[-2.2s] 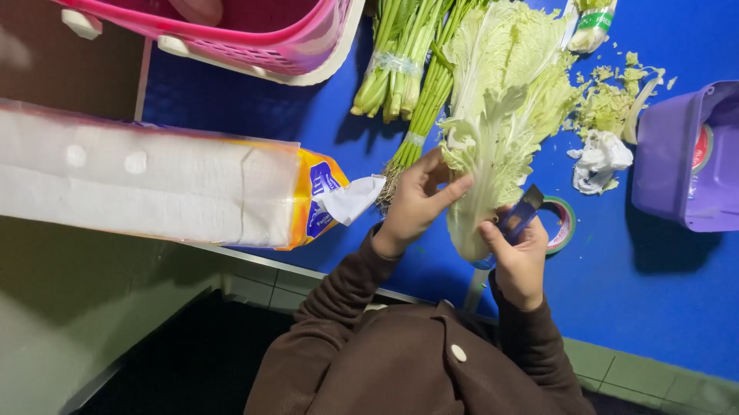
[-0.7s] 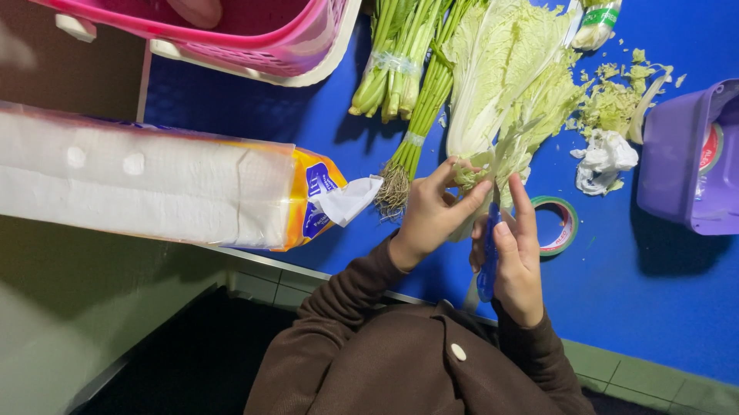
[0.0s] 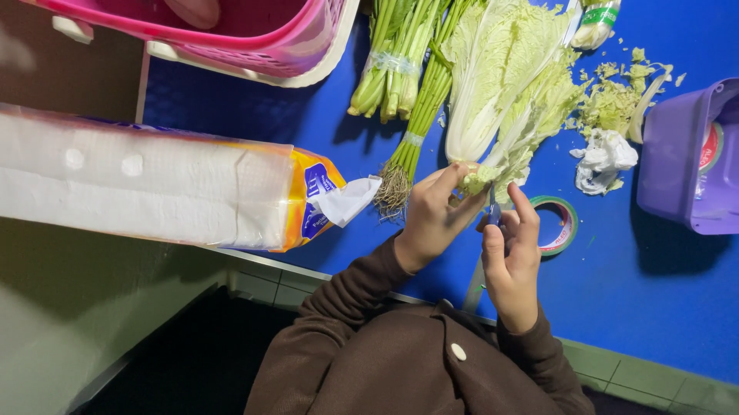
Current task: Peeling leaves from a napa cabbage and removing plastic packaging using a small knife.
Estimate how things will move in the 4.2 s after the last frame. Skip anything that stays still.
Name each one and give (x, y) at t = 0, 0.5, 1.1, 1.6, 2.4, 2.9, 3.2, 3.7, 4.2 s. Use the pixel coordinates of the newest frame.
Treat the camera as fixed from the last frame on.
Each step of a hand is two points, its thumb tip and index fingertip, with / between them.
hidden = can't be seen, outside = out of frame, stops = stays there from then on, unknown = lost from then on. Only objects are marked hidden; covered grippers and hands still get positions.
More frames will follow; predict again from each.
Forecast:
blue utility knife: (494, 221) (497, 215) (498, 214) (500, 211) (501, 214) (546, 215) (578, 212) (620, 207) (648, 190)
left hand: (493, 183)/(475, 180) (492, 187)/(480, 177) (470, 182)/(480, 174) stops
right hand: (494, 228)/(517, 186) (497, 225)/(519, 184) (507, 225)/(496, 194) (508, 221)/(495, 192) (510, 222)/(497, 193) (548, 227)/(545, 185) (625, 187)/(653, 161) (592, 202)/(643, 169) (631, 174)/(631, 181)

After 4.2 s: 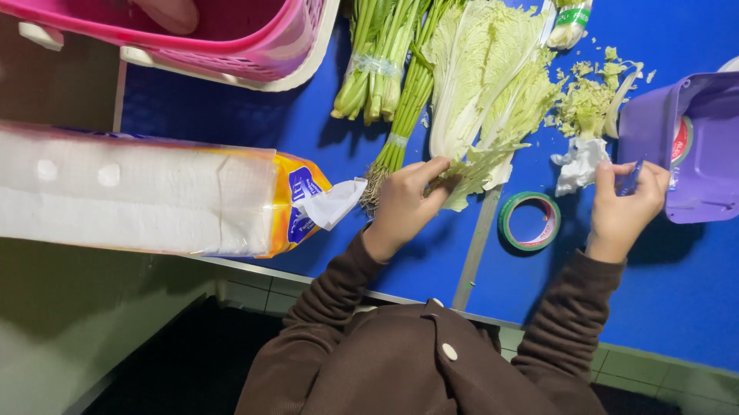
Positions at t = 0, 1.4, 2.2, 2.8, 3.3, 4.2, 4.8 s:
blue utility knife: (627, 181) (527, 212) stops
crumpled white tissue: (581, 164) (508, 181) stops
left hand: (455, 178)/(451, 174) (474, 179)/(474, 170) (475, 184)/(476, 174) (475, 186)/(479, 174) (473, 188)/(478, 174) (477, 187)/(479, 175) (470, 185)/(475, 171)
right hand: (610, 166)/(611, 174) (500, 180)/(489, 182) (512, 180)/(496, 186) (505, 179)/(489, 188) (508, 183)/(492, 190) (510, 178)/(497, 182) (501, 181)/(486, 188)

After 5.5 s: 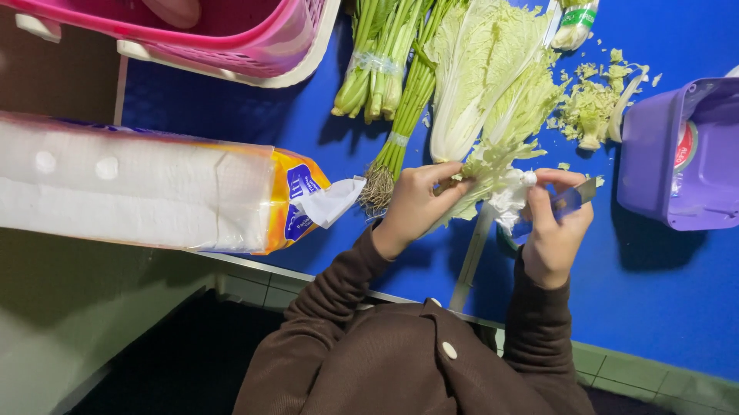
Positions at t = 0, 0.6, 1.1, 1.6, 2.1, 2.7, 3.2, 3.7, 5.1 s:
single napa cabbage leaf: (483, 178) (483, 180) (478, 185) (474, 188) (475, 189) (459, 190) (458, 181) stops
blue utility knife: (559, 207) (521, 220) (496, 217) (545, 221) (517, 223) (641, 191) (555, 189) (511, 207) hidden
crumpled white tissue: (510, 196) (499, 199) (496, 193) (506, 200) (498, 205) (593, 182) (565, 169) stops
left hand: (466, 185)/(470, 172) (472, 184)/(475, 171) (472, 186)/(475, 173) (465, 176)/(467, 172) (469, 180)/(470, 174) (460, 178)/(466, 164) (455, 172)/(462, 155) (452, 180)/(452, 168) (450, 187)/(431, 168)
right hand: (536, 180)/(543, 180) (502, 178)/(499, 183) (496, 173)/(481, 185) (513, 184)/(519, 191) (509, 180)/(496, 190) (632, 155)/(628, 167) (576, 179)/(571, 125) (536, 183)/(517, 138) (634, 149)/(642, 140)

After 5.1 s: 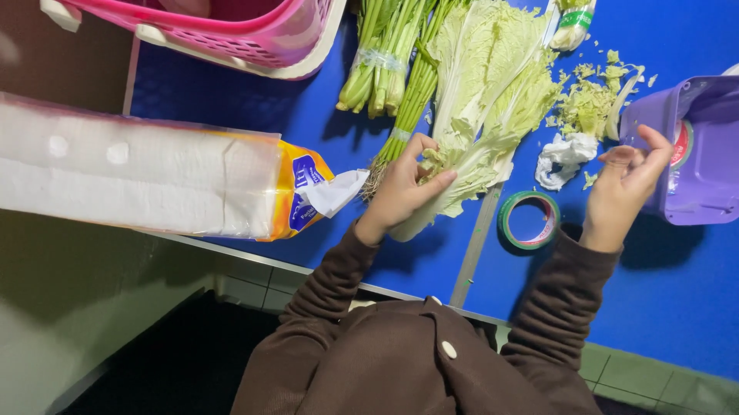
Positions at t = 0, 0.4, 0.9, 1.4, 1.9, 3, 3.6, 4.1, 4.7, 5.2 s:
single napa cabbage leaf: (460, 173) (451, 167) (440, 132) (426, 177) (465, 194) (476, 182) (462, 205) (459, 213) (456, 205) (461, 179)
blue utility knife: hidden (627, 164) (521, 200) (486, 210) (522, 187) (547, 197) (491, 212) (492, 210) (573, 153) (615, 152)
left hand: (454, 175)/(435, 157) (445, 166)/(428, 155) (450, 171)/(421, 127) (430, 157)/(463, 129) (476, 198)/(496, 218) (457, 192)/(465, 160) (470, 198)/(475, 179) (463, 203)/(474, 196) (457, 182)/(433, 194) (458, 204)/(447, 168)
right hand: (631, 140)/(639, 132) (598, 154)/(627, 149) (512, 191)/(534, 146) (485, 196)/(488, 167) (499, 176)/(521, 146) (568, 198)/(546, 160) (489, 215)/(490, 165) (493, 213)/(472, 177) (570, 158)/(569, 129) (604, 140)/(625, 119)

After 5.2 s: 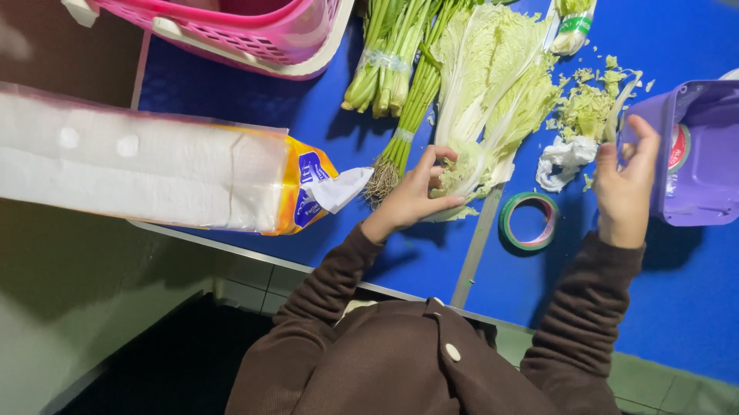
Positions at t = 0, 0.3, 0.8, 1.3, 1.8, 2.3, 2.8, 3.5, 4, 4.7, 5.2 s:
single napa cabbage leaf: (468, 175) (470, 162) (457, 172) (407, 148) (416, 147) (422, 145) (440, 146) (458, 137) (583, 109) (486, 106) (497, 108)
blue utility knife: (619, 150) (526, 180) (507, 147) (504, 153) (522, 161) (549, 177) (585, 222) (511, 207) (577, 209) (579, 191) (584, 202)
bunch of napa cabbage leaves: (516, 119) (516, 119) (516, 119) (516, 119) (517, 123) (527, 132) (591, 143) (497, 148) (627, 101) (506, 98) (516, 98)
left hand: (464, 200)/(454, 164) (446, 194)/(439, 137) (428, 212)/(429, 189) (418, 196)/(401, 138) (428, 194)/(403, 138) (428, 197)/(406, 138) (453, 190)/(457, 151) (461, 175)/(472, 163) (550, 212)/(563, 152) (476, 159)/(517, 154) (495, 160)/(512, 141)
right hand: (608, 138)/(629, 118) (507, 172)/(532, 143) (480, 145)/(551, 105) (477, 153)/(546, 111) (494, 158)/(566, 116) (526, 164)/(577, 130) (585, 214)/(602, 149) (491, 199)/(541, 141) (552, 201)/(647, 168) (566, 197)/(591, 176) (571, 178)/(581, 163)

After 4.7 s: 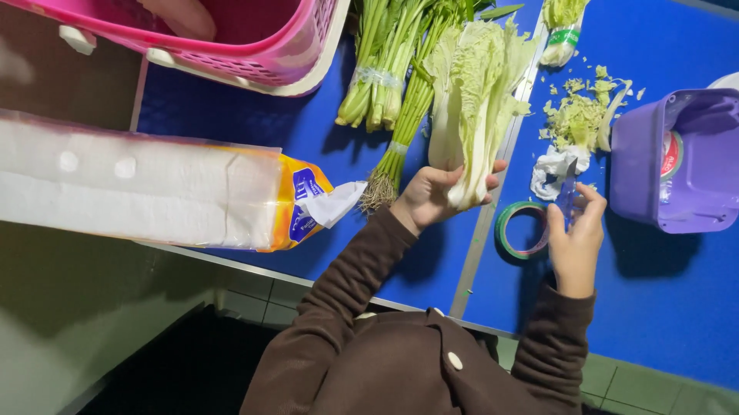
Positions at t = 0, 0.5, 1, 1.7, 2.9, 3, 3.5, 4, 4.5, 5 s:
single napa cabbage leaf: (471, 121) (481, 123) (517, 137) (501, 122) (479, 126) (488, 126) (524, 144) (657, 143) (472, 124) (471, 129)
bunch of napa cabbage leaves: (485, 115) (494, 117) (531, 129) (513, 114) (475, 115) (475, 115) (468, 125) (465, 120) stops
left hand: (462, 173)/(503, 166) (481, 174)/(497, 154) (482, 195)/(488, 143) (493, 207)/(465, 168) (486, 174)/(495, 159) (485, 175)/(494, 162) (480, 174)/(489, 169) (477, 177)/(486, 161) (471, 184)/(477, 150) (430, 160)/(499, 167)
right hand: (554, 207)/(578, 186) (558, 189)/(567, 174) (517, 193)/(510, 158) (491, 183)/(514, 151) (497, 192)/(503, 153) (492, 192)/(515, 152) (522, 192)/(547, 169) (613, 184)/(634, 169) (483, 200)/(483, 165) (456, 202)/(509, 159)

